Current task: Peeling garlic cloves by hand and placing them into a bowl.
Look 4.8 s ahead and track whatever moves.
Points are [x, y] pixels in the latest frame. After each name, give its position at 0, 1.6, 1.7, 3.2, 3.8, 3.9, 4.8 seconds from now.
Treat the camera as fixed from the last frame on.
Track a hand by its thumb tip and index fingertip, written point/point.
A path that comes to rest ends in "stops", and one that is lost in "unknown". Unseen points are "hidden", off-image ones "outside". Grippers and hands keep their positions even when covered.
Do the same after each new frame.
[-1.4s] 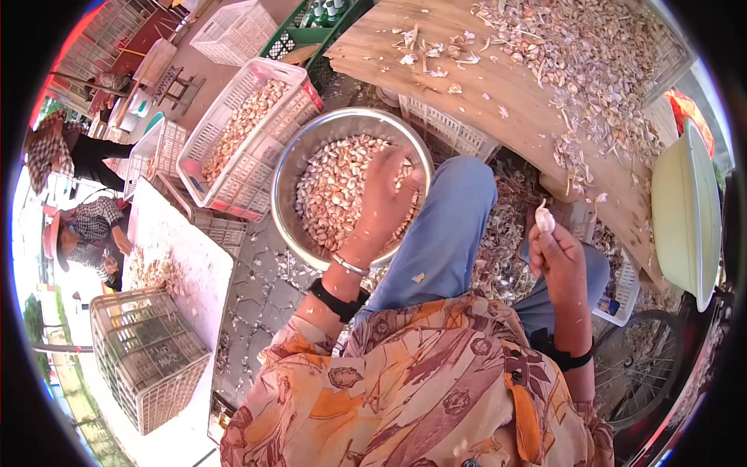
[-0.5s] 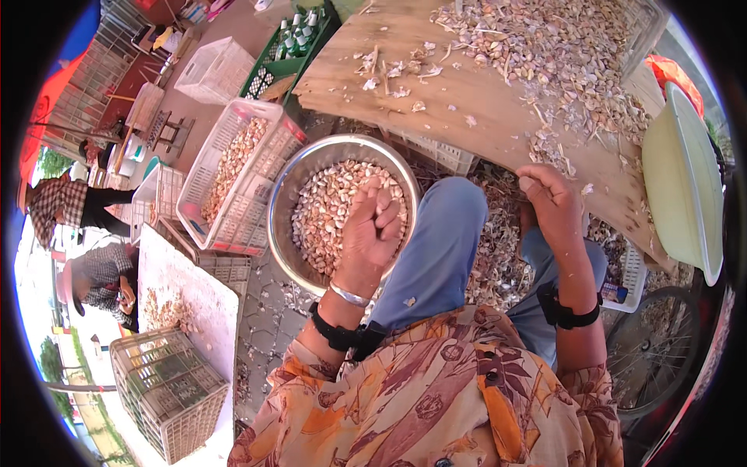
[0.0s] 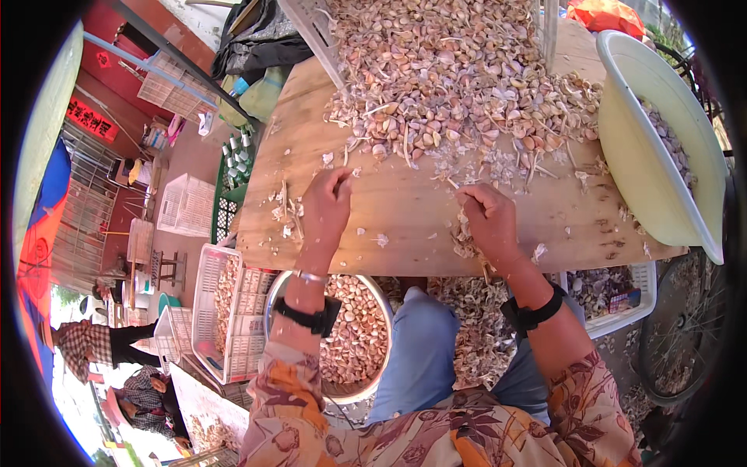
whitish garlic clove: [355, 173] [429, 210] [426, 209] hidden [227, 443] [241, 364] [368, 195]
left hand: [346, 185]/[345, 175] [431, 217]/[426, 199] [428, 215]/[424, 199] unknown
right hand: [464, 195]/[461, 191] [437, 205]/[427, 208] [435, 206]/[425, 207] [415, 232]/[408, 232] [422, 226]/[414, 228] [442, 209]/[433, 212] [463, 186]/[461, 198]

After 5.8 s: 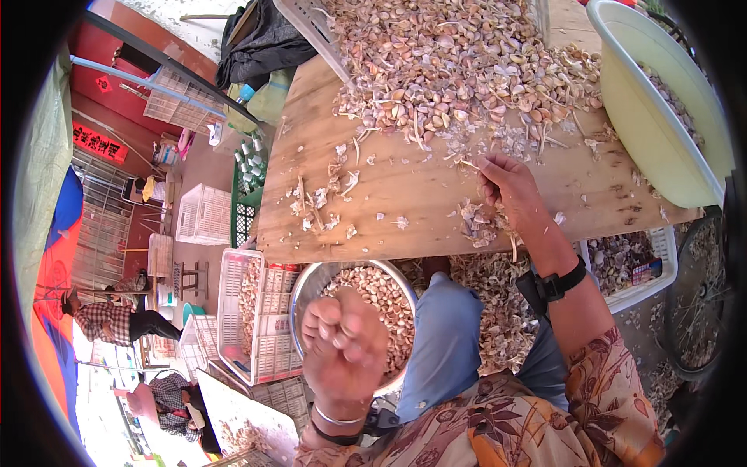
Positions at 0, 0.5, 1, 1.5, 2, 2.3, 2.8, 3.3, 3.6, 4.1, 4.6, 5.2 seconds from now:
thin dry garlic stem: [470, 165] [468, 161] [468, 163] [472, 160] [480, 166] [480, 167] [473, 167] [477, 170] [477, 167] [480, 163] [468, 162] [487, 162]
left hand: [332, 328]/[339, 329] [385, 129]/[386, 126] [409, 184]/[416, 162] [527, 406]/[553, 377] [420, 140]/[417, 134] [455, 159]/[452, 151] [430, 129]/[429, 127] [542, 254]/[564, 218] [555, 436]/[564, 436] [519, 379]/[536, 348] [448, 292]/[488, 299] [406, 136]/[404, 131]
right hand: [479, 160]/[478, 169] [480, 158]/[478, 167] [478, 157]/[477, 168] [492, 155]/[481, 165] [516, 152]/[510, 161] [502, 156]/[492, 168] [496, 162]/[493, 169] [505, 162]/[501, 167] [506, 159]/[501, 165] [508, 161]/[501, 169] [495, 163]/[483, 175] [500, 151]/[487, 159]

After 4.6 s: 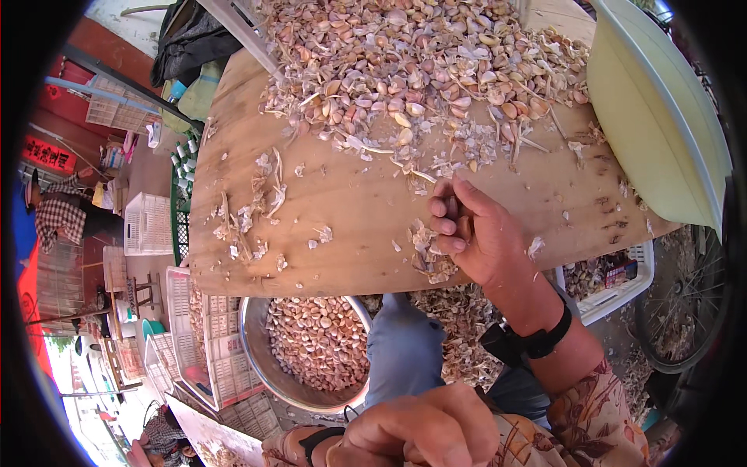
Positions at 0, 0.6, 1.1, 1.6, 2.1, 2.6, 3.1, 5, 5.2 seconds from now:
thin dry garlic stem: [423, 176] [447, 174] hidden hidden hidden hidden hidden hidden hidden
pale pink garlic clove: hidden hidden [307, 156] [205, 354] hidden hidden hidden hidden hidden
whitish garlic clove: hidden hidden hidden hidden hidden hidden hidden [414, 253] [372, 275]
left hand: outside [344, 136]/[341, 129] [310, 156]/[311, 150] unknown
right hand: [458, 178]/[443, 193] [464, 159]/[448, 169] [404, 181]/[401, 185] [311, 257]/[309, 237] [288, 266]/[293, 257] [337, 217]/[316, 192] [436, 90]/[441, 57] [473, 90]/[464, 75] [423, 76]/[415, 72]

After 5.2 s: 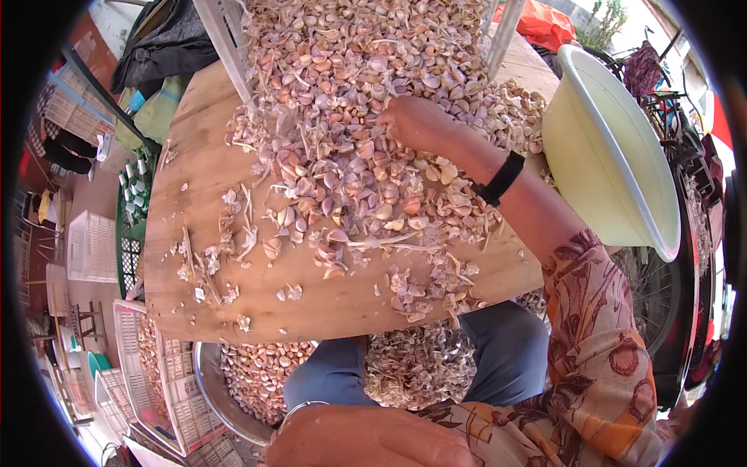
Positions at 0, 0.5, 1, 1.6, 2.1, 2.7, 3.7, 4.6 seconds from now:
whitish garlic clove: [435, 330] [372, 394] hidden hidden hidden hidden hidden hidden
pink garlic clove: hidden [438, 121] [469, 231] hidden hidden hidden hidden hidden
left hand: outside [349, 395]/[371, 374] [449, 238]/[453, 236] [346, 214]/[362, 211] [354, 214]/[367, 210] [391, 212]/[386, 197] [530, 447]/[534, 448] [223, 455]/[224, 445]
right hand: [396, 124]/[388, 120] [448, 112]/[439, 118] [477, 235]/[466, 236] [420, 139]/[416, 138] [418, 156]/[409, 148] [408, 215]/[396, 204] [579, 443]/[569, 455] [227, 447]/[234, 449]

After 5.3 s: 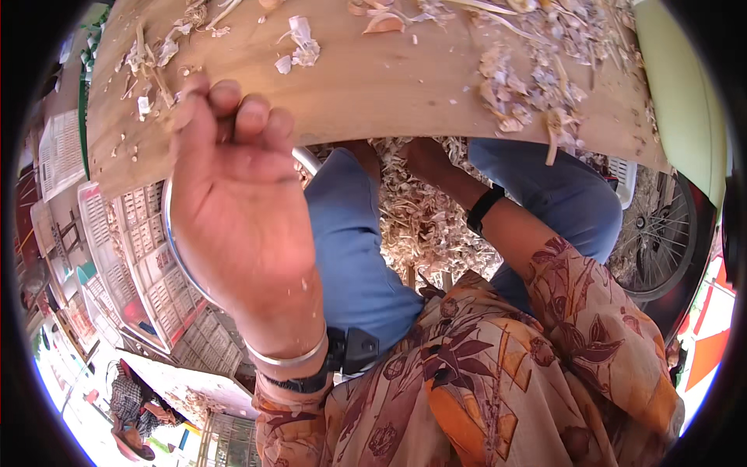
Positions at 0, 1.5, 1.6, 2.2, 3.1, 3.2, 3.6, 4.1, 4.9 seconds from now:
cream garlic clove: hidden hidden hidden [565, 25] outside [554, 24] [576, 129] [557, 280] [546, 219]
left hand: [193, 88]/[215, 58] outside outside [552, 39]/[544, 20] outside [552, 23]/[545, 8] [571, 128]/[569, 103] [555, 286]/[571, 261] [545, 223]/[552, 197]
right hand: [414, 159]/[411, 161] [580, 37]/[568, 29] [581, 32]/[569, 25] [576, 48]/[561, 38] [571, 17]/[553, 24] [579, 23]/[556, 26] [593, 118]/[584, 132] [633, 271]/[629, 253] [690, 299]/[696, 290]

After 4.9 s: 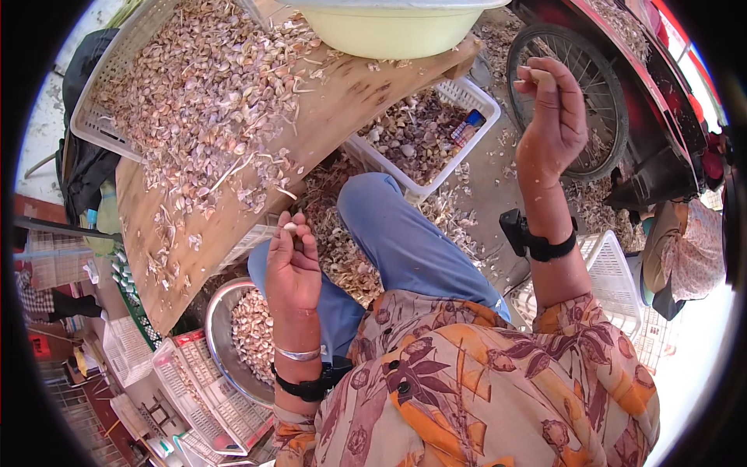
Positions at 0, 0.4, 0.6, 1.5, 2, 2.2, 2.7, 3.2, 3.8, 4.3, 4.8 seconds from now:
cream garlic clove: [289, 228] [284, 234] [255, 264] [237, 153] hidden hidden hidden hidden hidden hidden hidden
papery white garlic clove: hidden hidden hidden hidden [255, 262] [260, 313] [253, 360] [242, 352] hidden hidden [183, 369]
left hand: [276, 232]/[287, 216] [261, 240]/[277, 223] [238, 269]/[245, 252] [242, 156]/[237, 148] [252, 257]/[247, 253] [254, 318]/[256, 313] [251, 369]/[247, 359] outside [256, 415]/[257, 406] [275, 381]/[279, 380] [276, 372]/[281, 371]
right hand: [529, 86]/[527, 69] [383, 108]/[372, 109] [313, 105]/[303, 108] [254, 127]/[250, 128] [256, 252]/[255, 251] [266, 321]/[262, 311] [251, 352]/[250, 350] [238, 352]/[242, 351] outside [193, 406]/[186, 405] [184, 374]/[175, 371]

